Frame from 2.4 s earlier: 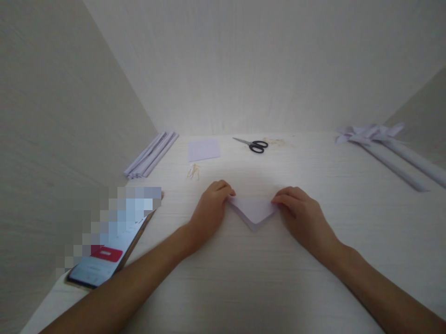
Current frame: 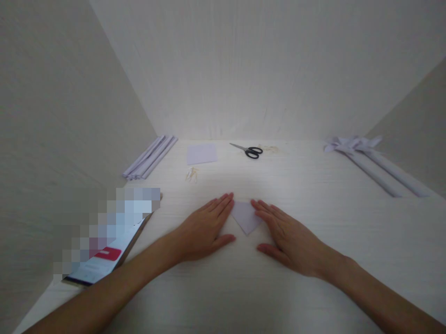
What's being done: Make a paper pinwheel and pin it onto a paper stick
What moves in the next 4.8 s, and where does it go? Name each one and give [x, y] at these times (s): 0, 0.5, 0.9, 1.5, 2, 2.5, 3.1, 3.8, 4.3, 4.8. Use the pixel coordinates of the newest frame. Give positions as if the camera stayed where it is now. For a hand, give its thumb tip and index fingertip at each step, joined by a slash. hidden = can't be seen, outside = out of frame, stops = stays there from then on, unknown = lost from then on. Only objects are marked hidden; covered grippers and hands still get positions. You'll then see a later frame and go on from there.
pale lavender creased paper square: [246, 215] [243, 222] [246, 224] [255, 214] [250, 214] [248, 215] [245, 219] [244, 207] [241, 209] [236, 201]
left hand: [234, 239]/[235, 204] [246, 244]/[244, 208] [248, 251]/[248, 210] [267, 250]/[248, 208] [250, 235]/[245, 207] [234, 221]/[233, 205] [247, 227]/[243, 201] [245, 207]/[241, 206] [247, 215]/[248, 212] [242, 210]/[244, 208]
right hand: [260, 246]/[253, 214] [238, 258]/[239, 214] [238, 255]/[241, 213] [267, 251]/[269, 220] [268, 250]/[269, 220] [270, 241]/[270, 212] [252, 222]/[253, 211] [246, 209]/[246, 211] [246, 212]/[255, 219] [256, 160]/[259, 168]

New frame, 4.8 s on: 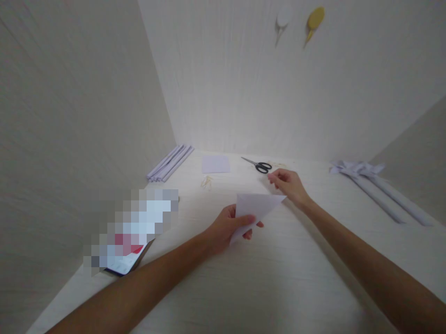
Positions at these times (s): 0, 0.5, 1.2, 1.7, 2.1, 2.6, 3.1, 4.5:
pale lavender creased paper square: [252, 209] [253, 205] [256, 205] [268, 190] [272, 195] [272, 200] stops
black-handled scissors: [257, 165] [257, 165] [300, 181] [312, 254] [306, 264] [304, 266] [304, 269] [304, 271]
left hand: [258, 217]/[258, 216] [256, 212]/[253, 224] [259, 217]/[256, 222] [272, 204]/[273, 204] [276, 211]/[278, 211] [275, 217]/[279, 216] stops
right hand: [268, 175]/[271, 182] [263, 168]/[264, 167] [295, 184]/[289, 191] [321, 269]/[318, 291] [314, 278]/[319, 304] [310, 282]/[319, 306] [306, 288]/[318, 307] [308, 288]/[321, 311]

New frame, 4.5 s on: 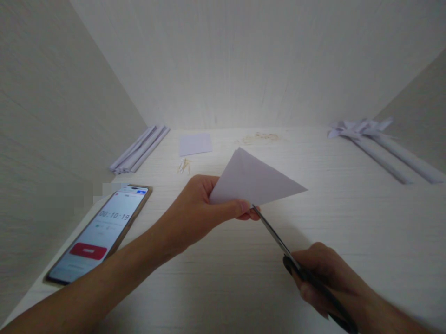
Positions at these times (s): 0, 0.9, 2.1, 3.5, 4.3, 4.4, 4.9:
pale lavender creased paper square: [251, 182] [248, 180] [249, 180] [239, 169] [252, 199] [252, 199] [251, 206]
black-handled scissors: [293, 262] [292, 259] [293, 260] [295, 247] [289, 194] stops
left hand: [254, 206]/[258, 205] [255, 201]/[259, 206] [255, 201]/[259, 208] [249, 188]/[251, 191] [261, 215]/[255, 209] [261, 216]/[255, 210] [229, 190]/[258, 200]
right hand: [296, 288]/[314, 303] [293, 286]/[313, 306] [292, 288]/[311, 310] [301, 275]/[306, 294] [256, 209]/[267, 211] stops

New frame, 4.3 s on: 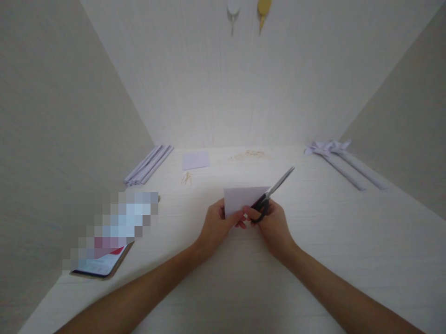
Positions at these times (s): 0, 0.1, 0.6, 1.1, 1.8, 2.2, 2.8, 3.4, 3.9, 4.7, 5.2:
pale lavender creased paper square: [240, 200] [240, 201] [240, 206] [239, 206] [237, 205] [236, 207] [235, 203] [234, 202] [230, 201] [237, 184] [251, 175]
black-handled scissors: [266, 196] [267, 196] [266, 195] [266, 197] [267, 197] [266, 197] [274, 192] [277, 192] [271, 197] [273, 195] [277, 194]
left hand: [247, 212]/[243, 209] [247, 212]/[243, 209] [223, 192]/[245, 201] [224, 192]/[246, 202] [235, 198]/[244, 196] [243, 210]/[246, 207] [234, 202]/[233, 199] [230, 198]/[232, 195] [232, 200]/[229, 196] [226, 192]/[228, 194] [245, 179]/[245, 183]
right hand: [243, 207]/[252, 209] [243, 207]/[252, 209] [245, 209]/[253, 209] [244, 212]/[252, 211] [245, 210]/[252, 210] [243, 212]/[252, 209] [252, 204]/[260, 199] [252, 202]/[263, 198] [246, 210]/[257, 204] [248, 201]/[260, 203] [254, 198]/[264, 200]

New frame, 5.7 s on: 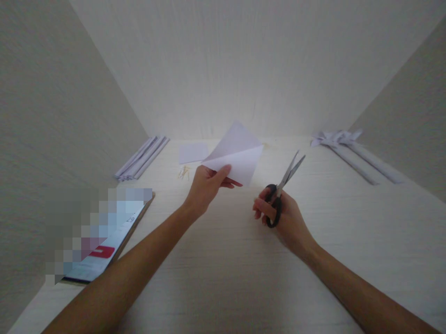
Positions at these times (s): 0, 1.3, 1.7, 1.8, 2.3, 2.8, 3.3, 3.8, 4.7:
pale lavender creased paper square: [236, 155] [243, 148] stops
black-handled scissors: [279, 191] [255, 213] [255, 213] [255, 213] [255, 213] [254, 213] [256, 212] stops
left hand: [234, 166]/[237, 171] [235, 159]/[234, 144] stops
right hand: [253, 198]/[261, 198] [242, 220]/[251, 235] [242, 219]/[253, 236] [242, 219]/[252, 235] [241, 220]/[252, 234] [241, 221]/[253, 234] [241, 222]/[254, 234] [242, 221]/[256, 235] [241, 219]/[258, 237]

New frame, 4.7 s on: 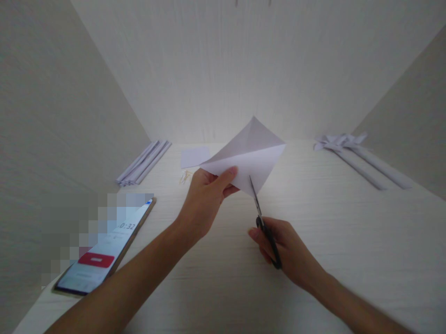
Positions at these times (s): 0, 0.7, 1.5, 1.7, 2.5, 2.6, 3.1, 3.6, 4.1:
pale lavender creased paper square: [247, 156] [247, 156] [261, 170] stops
left hand: [240, 166]/[240, 149] [239, 167]/[239, 150] [252, 180]/[257, 174] stops
right hand: [244, 228]/[263, 247] [244, 228]/[263, 248] [246, 224]/[260, 238] [247, 224]/[258, 236] [248, 222]/[261, 240] stops

